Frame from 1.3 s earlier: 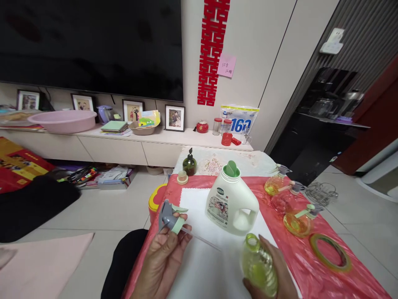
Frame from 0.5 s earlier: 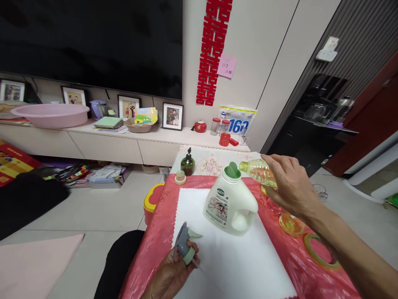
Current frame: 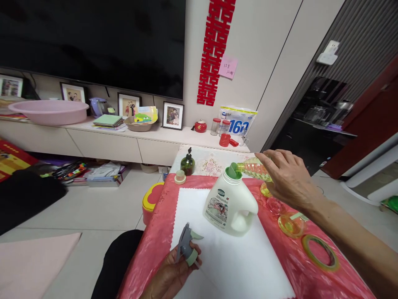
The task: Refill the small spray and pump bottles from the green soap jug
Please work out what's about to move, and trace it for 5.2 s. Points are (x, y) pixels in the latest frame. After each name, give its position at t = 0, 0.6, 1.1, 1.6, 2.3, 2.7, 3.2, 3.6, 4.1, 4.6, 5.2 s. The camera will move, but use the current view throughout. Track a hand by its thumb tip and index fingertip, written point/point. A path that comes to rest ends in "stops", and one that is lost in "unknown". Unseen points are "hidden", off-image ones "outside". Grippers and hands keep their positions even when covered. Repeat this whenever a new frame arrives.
yellow ribbed spray bottle: (256, 169) (257, 166) (257, 165) (256, 162) (254, 161) (252, 160) (253, 162) (277, 220) (245, 269) (231, 273) (220, 274)
grey and green spray head: (187, 246) (188, 246) (188, 246) (189, 246) (189, 246) (188, 247) (188, 245) (186, 237) (180, 229) (180, 230) (196, 244)
left hand: (187, 259)/(192, 246) (188, 260)/(194, 247) (188, 262)/(195, 248) (189, 262)/(195, 249) (190, 263)/(195, 248) (190, 261)/(196, 250) (189, 261)/(195, 249) (187, 250)/(190, 235) (186, 239)/(184, 230) (188, 243)/(185, 229) (205, 263)/(202, 243)
right hand: (274, 175)/(258, 157) (277, 170)/(259, 154) (278, 168)/(260, 152) (279, 163)/(258, 150) (271, 158)/(253, 151) (266, 158)/(251, 153) (269, 162)/(250, 155) (273, 230)/(269, 197) (256, 285)/(245, 249) (240, 290)/(233, 251) (221, 294)/(221, 248)

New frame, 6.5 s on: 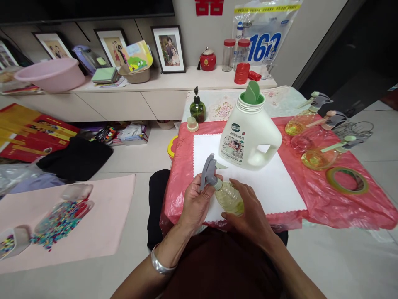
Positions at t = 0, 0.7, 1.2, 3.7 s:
yellow ribbed spray bottle: (229, 199) (229, 199) (229, 198) (220, 103)
grey and green spray head: (210, 174) (215, 173) (215, 176) (219, 83)
left hand: (216, 187)/(214, 175) (219, 191)/(216, 175) (223, 187)/(215, 173) (214, 98)/(212, 87)
right hand: (228, 211)/(230, 180) (225, 213)/(228, 180) (224, 210)/(228, 181) (345, 183)/(357, 177)

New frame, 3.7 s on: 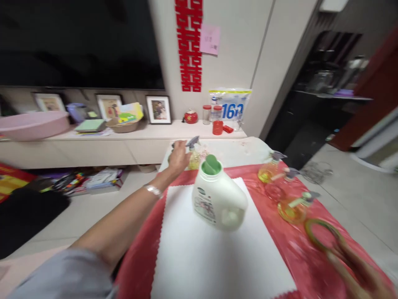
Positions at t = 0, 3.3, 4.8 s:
yellow round spray bottle: (292, 210) (252, 268) (235, 154)
grey and green spray head: (307, 199) (157, 232) (177, 246)
left hand: (189, 154)/(188, 144) (146, 263)/(155, 239) (164, 272)/(174, 253)
right hand: (325, 249)/(335, 236) (250, 272)/(255, 226) (251, 159)/(236, 138)

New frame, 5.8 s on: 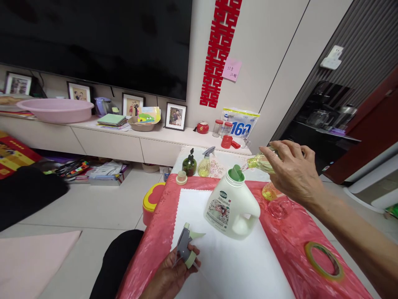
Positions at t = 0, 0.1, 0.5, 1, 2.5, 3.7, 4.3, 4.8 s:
yellow round spray bottle: (262, 162) (262, 161) (262, 160) (257, 161) (254, 266) (220, 277) (220, 283) (217, 283)
grey and green spray head: (186, 246) (186, 246) (186, 247) (186, 247) (175, 228) (196, 249) stops
left hand: (184, 263)/(191, 248) (184, 263)/(191, 248) (184, 262)/(192, 248) (185, 264)/(192, 250) (179, 237)/(179, 230) (205, 268)/(203, 249) (209, 269)/(207, 251) (206, 271)/(205, 252)
right hand: (277, 165)/(263, 150) (278, 164)/(263, 150) (277, 161)/(261, 149) (267, 161)/(251, 153) (256, 272)/(251, 243) outside/(217, 250) outside/(214, 252) outside/(212, 252)

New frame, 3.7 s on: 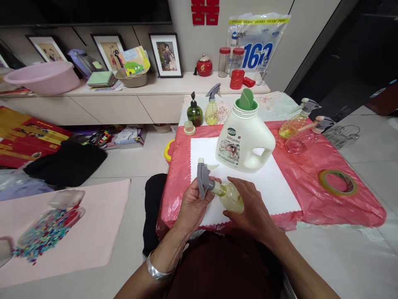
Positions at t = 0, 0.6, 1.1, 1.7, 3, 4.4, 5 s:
yellow round spray bottle: (231, 197) (231, 200) (229, 200) (224, 198) (221, 203) stops
grey and green spray head: (206, 179) (209, 179) (208, 178) (208, 180) (210, 185) (206, 191) (204, 189)
right hand: (230, 210)/(228, 180) (228, 215)/(226, 182) (224, 215)/(223, 182) (217, 212)/(216, 181) (211, 216)/(212, 183) (209, 218)/(209, 183) (210, 220)/(211, 182)

